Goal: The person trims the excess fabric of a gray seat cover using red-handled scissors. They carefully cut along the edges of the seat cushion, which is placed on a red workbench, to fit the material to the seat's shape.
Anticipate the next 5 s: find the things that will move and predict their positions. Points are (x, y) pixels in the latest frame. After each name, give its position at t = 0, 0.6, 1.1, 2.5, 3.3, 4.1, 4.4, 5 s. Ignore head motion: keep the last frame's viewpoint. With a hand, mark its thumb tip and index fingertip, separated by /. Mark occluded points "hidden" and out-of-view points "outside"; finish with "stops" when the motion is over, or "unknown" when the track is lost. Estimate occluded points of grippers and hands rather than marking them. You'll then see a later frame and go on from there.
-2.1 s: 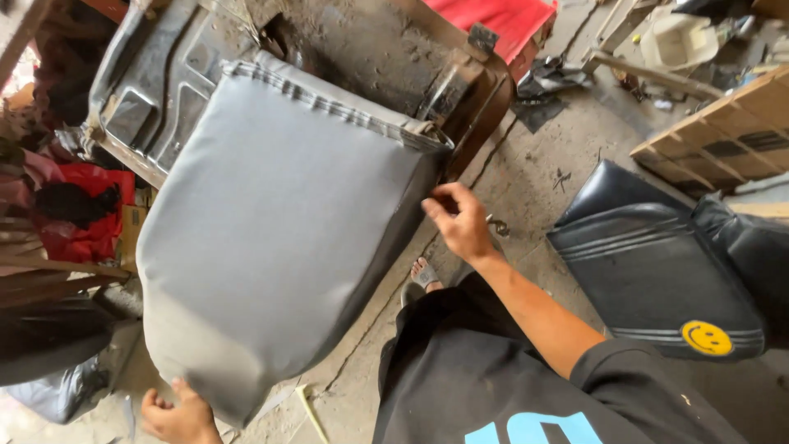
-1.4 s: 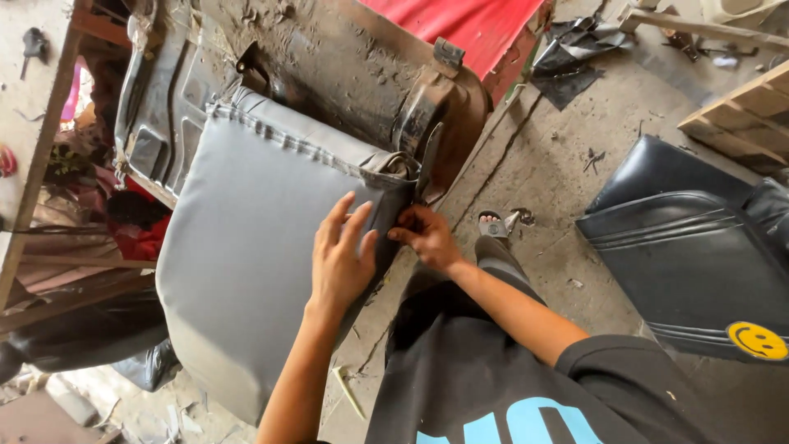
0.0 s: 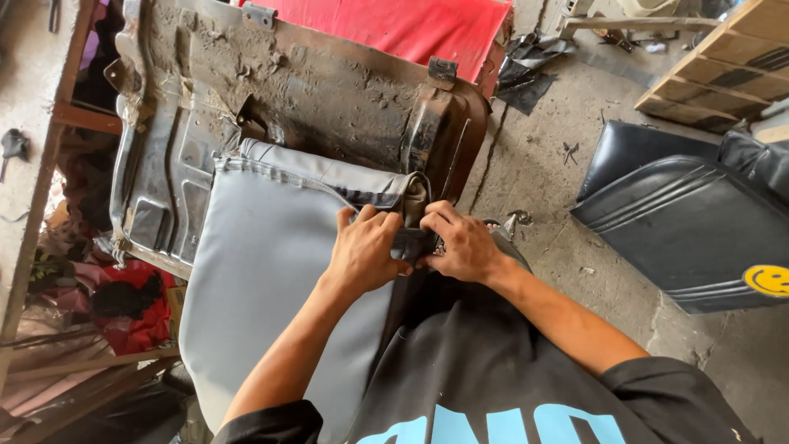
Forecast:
gray vinyl seat backrest: (290, 277) (308, 253) (319, 215) (324, 201) (337, 199) (331, 251) (307, 293) (285, 294)
left hand: (408, 275)/(395, 230) (406, 282)/(402, 252) (410, 264)/(409, 263) (406, 265)/(414, 261) (405, 265)/(410, 266) (414, 256)/(415, 251) (411, 214)/(406, 211) (378, 207)/(374, 200)
right hand: (423, 260)/(423, 229) (419, 262)/(426, 254) (421, 248)/(428, 257) (424, 242)/(421, 246) (443, 245)/(427, 248) (429, 250)/(427, 250) (428, 219)/(425, 216) (385, 218)/(389, 192)

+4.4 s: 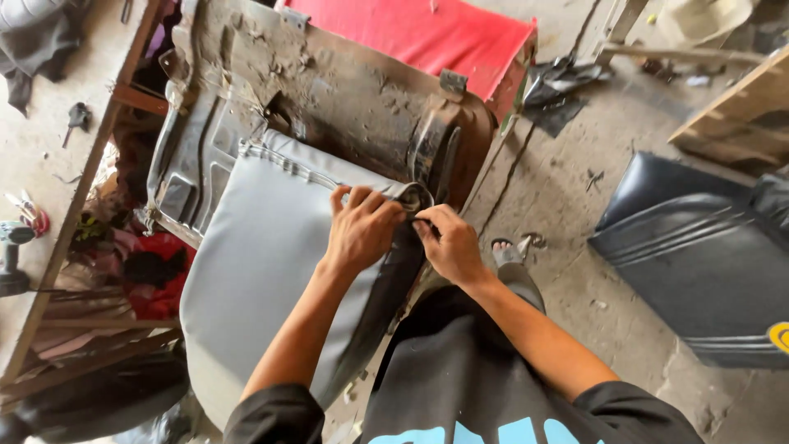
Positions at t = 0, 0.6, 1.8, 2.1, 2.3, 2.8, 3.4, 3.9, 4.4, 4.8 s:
gray vinyl seat backrest: (290, 277) (278, 275) (283, 219) (272, 266) (281, 272) (271, 271) (279, 277) (275, 268) (284, 263) (288, 254)
left hand: (399, 217)/(395, 214) (371, 207)/(368, 200) (359, 188)/(343, 181) (348, 159)/(335, 159) (353, 154)/(340, 160) (363, 152)/(354, 160) (345, 189)/(337, 177) (338, 186)/(334, 182) (345, 184)/(335, 174) (346, 162)/(331, 158)
right hand: (416, 223)/(414, 221) (373, 217)/(380, 193) (359, 196)/(371, 185) (364, 187)/(371, 172) (368, 187)/(378, 173) (356, 185)/(376, 173) (345, 193)/(351, 178) (340, 191)/(346, 186) (343, 184)/(348, 175) (388, 214)/(381, 210)

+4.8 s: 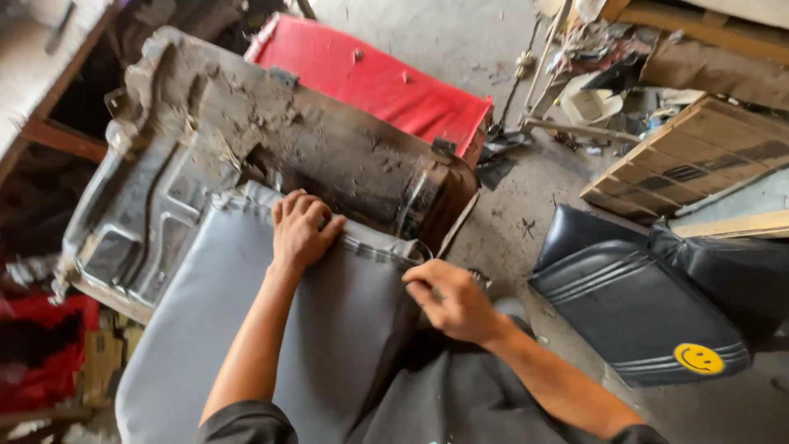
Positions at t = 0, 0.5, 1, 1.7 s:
gray vinyl seat backrest: (271, 321) (285, 340) stops
left hand: (342, 222)/(325, 217) (329, 314)/(313, 318) (416, 314)/(414, 342) (451, 284)/(445, 284)
right hand: (412, 278)/(405, 275) (609, 188)/(605, 189) (540, 101)/(536, 101) (513, 57)/(511, 63)

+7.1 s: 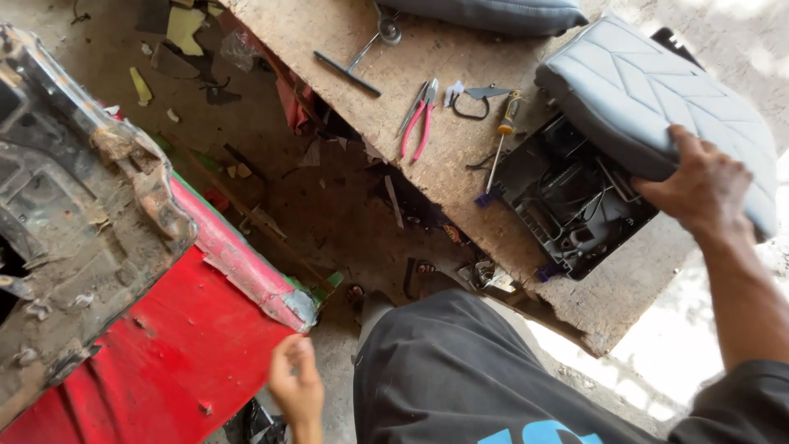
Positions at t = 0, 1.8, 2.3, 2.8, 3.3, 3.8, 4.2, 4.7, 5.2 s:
gray quilted seat cushion: (660, 117) hidden (728, 117) (707, 101) (646, 127) stops
small metal bolt: hidden hidden hidden (516, 93) (502, 111) (519, 130) (524, 137) hidden hidden
left hand: (303, 345)/(300, 338) (500, 155)/(508, 147) (516, 135)/(526, 133) (522, 100)/(531, 88) (502, 112)/(505, 109) (526, 138)/(522, 136) (532, 139)/(524, 135) (526, 151)/(514, 152) (409, 109)/(414, 102)

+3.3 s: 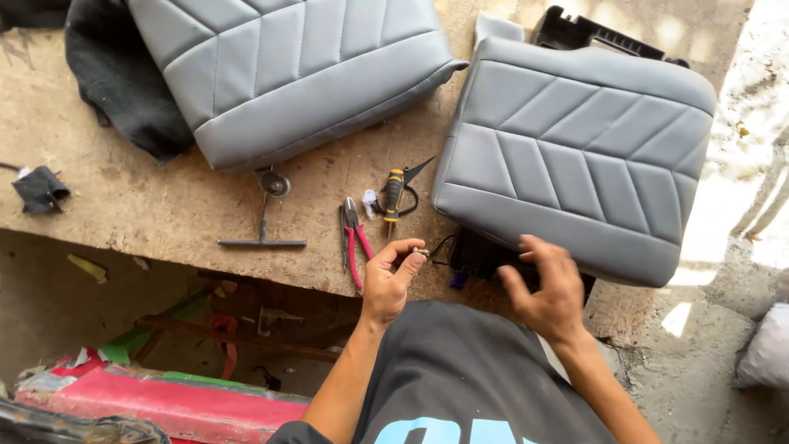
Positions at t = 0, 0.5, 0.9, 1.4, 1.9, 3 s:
small metal bolt: (420, 252) (447, 278) (456, 294) hidden hidden hidden
left hand: (420, 255)/(423, 245) (458, 284)/(453, 277) (465, 303)/(455, 297) (464, 312)/(453, 308) (332, 280)/(332, 273) (393, 315)/(399, 297)
right hand: (503, 269)/(522, 236) (455, 287)/(449, 278) (463, 296)/(458, 293) (464, 309)/(461, 327) (495, 298)/(487, 298) (468, 278)/(454, 266)

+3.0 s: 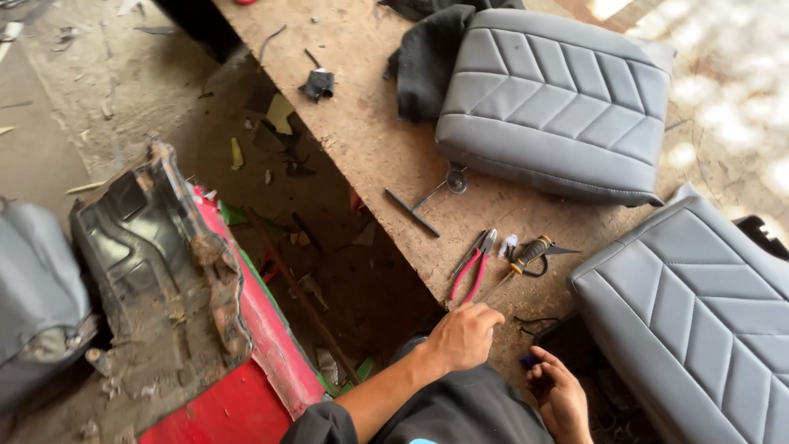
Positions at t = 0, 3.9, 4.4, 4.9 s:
red-handled scissors: hidden (348, 12) (332, 217) outside
left hand: (489, 329)/(501, 322) (344, 37)/(348, 16) unknown

